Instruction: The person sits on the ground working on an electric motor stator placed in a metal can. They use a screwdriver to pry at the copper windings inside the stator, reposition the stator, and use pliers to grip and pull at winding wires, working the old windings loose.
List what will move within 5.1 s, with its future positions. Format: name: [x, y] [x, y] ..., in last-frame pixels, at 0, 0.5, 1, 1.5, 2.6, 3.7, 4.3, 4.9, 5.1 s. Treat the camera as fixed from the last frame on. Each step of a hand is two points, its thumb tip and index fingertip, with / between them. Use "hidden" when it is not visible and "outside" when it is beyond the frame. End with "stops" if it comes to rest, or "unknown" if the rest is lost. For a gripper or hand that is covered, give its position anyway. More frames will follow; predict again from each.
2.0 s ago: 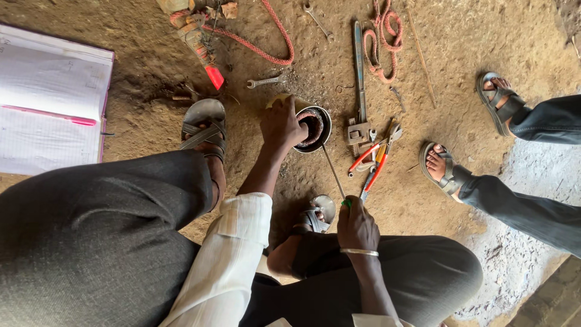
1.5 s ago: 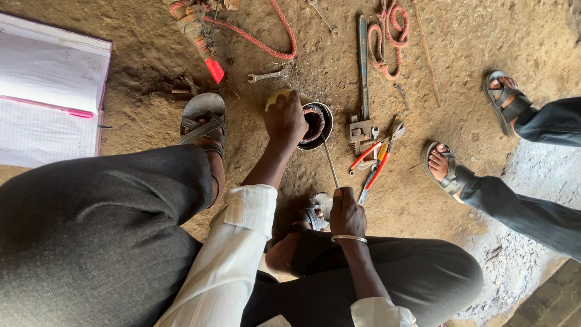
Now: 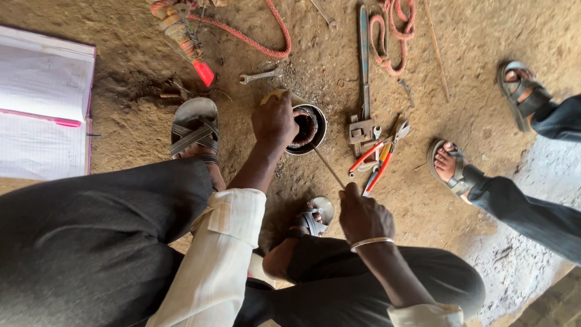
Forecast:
motor stator in metal can: [303, 126] [303, 128] [302, 128] [265, 102] [304, 115] stops
green-handled screwdriver: [336, 176] [336, 177] [340, 177] [338, 177] [320, 171] [318, 171] [305, 176] [332, 174] [317, 186]
left hand: [290, 121]/[285, 95] [288, 121]/[285, 98] [286, 123]/[286, 99] [252, 99]/[237, 81] [294, 102]/[302, 83] [293, 102]/[307, 86] [294, 100]/[305, 83] [298, 100]/[311, 80] [321, 97]/[305, 73]
right hand: [343, 194]/[353, 201] [341, 194]/[349, 199] [346, 196]/[351, 198] [347, 193]/[353, 194] [329, 192]/[326, 174] [327, 192]/[323, 173] [305, 204]/[307, 181] [324, 197]/[331, 177] [320, 192]/[331, 170]

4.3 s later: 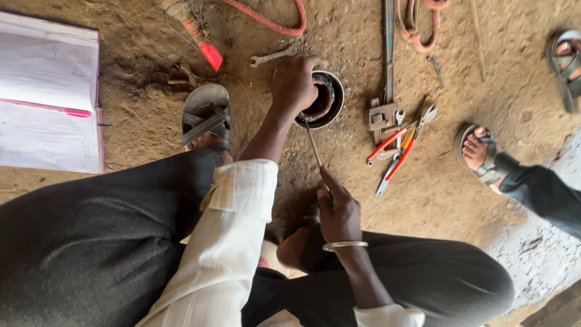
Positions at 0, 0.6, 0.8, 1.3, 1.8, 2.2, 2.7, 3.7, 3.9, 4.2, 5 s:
motor stator in metal can: [320, 97] [320, 94] [320, 97] [320, 96] [320, 95] [318, 97] [318, 96] [330, 93] [333, 94] [330, 89] [299, 91]
green-handled screwdriver: [320, 166] [350, 165] [333, 177] [381, 145] [341, 162] [345, 169] [353, 158] [375, 139] [375, 147] [363, 150] [312, 159]
left hand: [310, 82]/[323, 63] [314, 82]/[329, 59] [340, 79]/[323, 51] [316, 36]/[316, 36] [316, 33]/[314, 50] [319, 95]/[328, 60] [304, 84]/[309, 62] [323, 84]/[335, 61] [327, 89]/[341, 66] [325, 81]/[340, 60] [297, 91]/[310, 62]
right hand: [321, 195]/[323, 171] [341, 189]/[349, 168] [337, 183]/[349, 160] [352, 185]/[355, 172] [341, 191]/[346, 171] [350, 198]/[357, 179] [355, 182]/[363, 168] [391, 159]/[394, 163] [388, 164]/[389, 175] [368, 172]/[373, 168] [321, 193]/[321, 170]

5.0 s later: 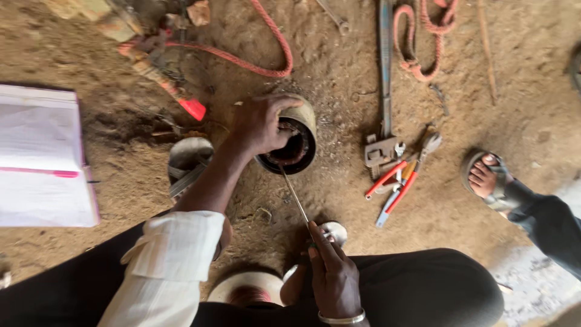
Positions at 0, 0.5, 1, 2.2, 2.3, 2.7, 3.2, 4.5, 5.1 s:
green-handled screwdriver: [303, 211] [302, 211] [341, 233] [306, 246] [307, 237] [314, 245] [330, 245] [342, 204] [357, 202]
red-handled pliers: [407, 169] [407, 169] [407, 169] [407, 169] [407, 169] [401, 173] [401, 169] [353, 231] [375, 324]
left hand: [288, 132]/[299, 103] [285, 123]/[304, 101] [326, 211]/[348, 185] [313, 253]/[331, 247] [296, 256]/[325, 243] [329, 254]/[339, 244] [360, 285]/[355, 271] [363, 225]/[365, 215] [369, 223]/[380, 214]
right hand: [313, 249]/[313, 223] [307, 246]/[310, 221] [340, 245]/[350, 224] [393, 160]/[409, 154] [403, 153]/[423, 143] [377, 151]/[419, 149] [367, 162]/[417, 167] [348, 210]/[341, 214] [374, 323]/[352, 272]

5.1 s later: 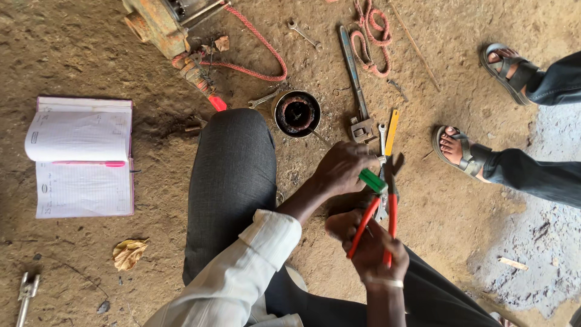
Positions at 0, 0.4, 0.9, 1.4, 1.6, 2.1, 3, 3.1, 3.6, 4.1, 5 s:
green-handled screwdriver: [352, 164] [352, 156] [354, 156] [347, 160] [347, 159] [345, 160] [346, 164] [348, 160] [349, 153] stops
red-handled pliers: [382, 211] [396, 225] [382, 202] [374, 201] [377, 200] [427, 243] [447, 238] [424, 233] [392, 217] [434, 228] [473, 264]
left hand: [366, 180]/[372, 169] [384, 161]/[364, 163] [382, 159]/[365, 157] [366, 168]/[357, 161] [366, 166]/[361, 159] [366, 169]/[360, 160] [365, 173]/[360, 166] [374, 168]/[361, 165] [374, 153]/[363, 150] [372, 163]/[371, 149] [373, 155]/[368, 146]
right hand: [386, 239]/[360, 214] [367, 271]/[384, 232] [346, 244]/[393, 208] [335, 234]/[395, 198] [342, 244]/[401, 206] [362, 249]/[446, 238] [375, 269]/[457, 241] [371, 268]/[449, 232] [352, 267]/[411, 224] [382, 244]/[460, 216] [390, 263]/[448, 238]

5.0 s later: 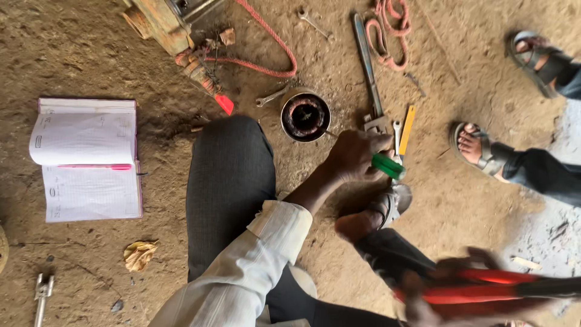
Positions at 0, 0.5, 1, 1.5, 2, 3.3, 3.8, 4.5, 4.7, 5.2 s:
red-handled pliers: [499, 288] [404, 236] [413, 217] [469, 253] [402, 208] [511, 301] [415, 253] [503, 300] [406, 222] [417, 235]
left hand: [389, 159]/[384, 149] [391, 156]/[386, 147] [388, 164]/[383, 155] [386, 170]/[387, 159] [387, 167]/[389, 159] [383, 171]/[380, 161] [383, 168]/[375, 162] [383, 168]/[379, 161] [389, 164]/[378, 163] [382, 167]/[377, 161]
right hand: [407, 277]/[470, 253] [374, 250]/[441, 217] [377, 252]/[440, 208] [403, 256]/[475, 246] [371, 250]/[436, 222] [385, 258]/[427, 230] [385, 243]/[451, 231] [439, 275]/[525, 274] [371, 241]/[432, 209] [374, 249]/[439, 225]

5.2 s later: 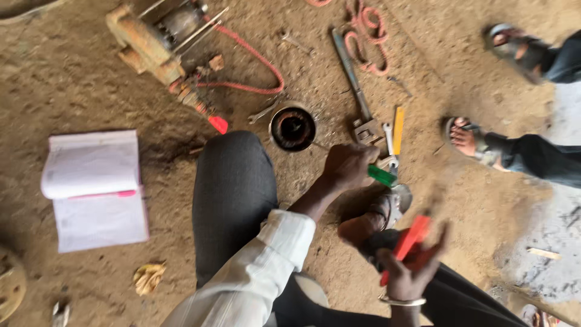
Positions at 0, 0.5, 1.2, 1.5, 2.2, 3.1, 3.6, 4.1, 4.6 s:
motor stator in metal can: [292, 126] [292, 126] [293, 127] [291, 131] [292, 154] [293, 144] stops
green-handled screwdriver: [359, 165] [355, 170] [303, 197] [284, 195] [290, 216] [327, 204] [337, 176] [315, 191] [314, 191]
red-handled pliers: [415, 232] [384, 213] [324, 198] [331, 191] stops
left hand: [375, 169]/[369, 164] [367, 172]/[366, 167] [291, 127]/[289, 102] [283, 123]/[284, 104] [284, 187]/[301, 140] [293, 159]/[303, 126] [299, 163]/[312, 139] [293, 155]/[309, 136] [294, 142]/[306, 127]
right hand: [374, 250]/[437, 220] [370, 223]/[391, 206] [310, 204]/[329, 172] [285, 217]/[298, 199] [293, 227]/[299, 221] [330, 217]/[329, 203] [342, 183]/[336, 176] [323, 207]/[321, 199] [320, 217]/[319, 199]

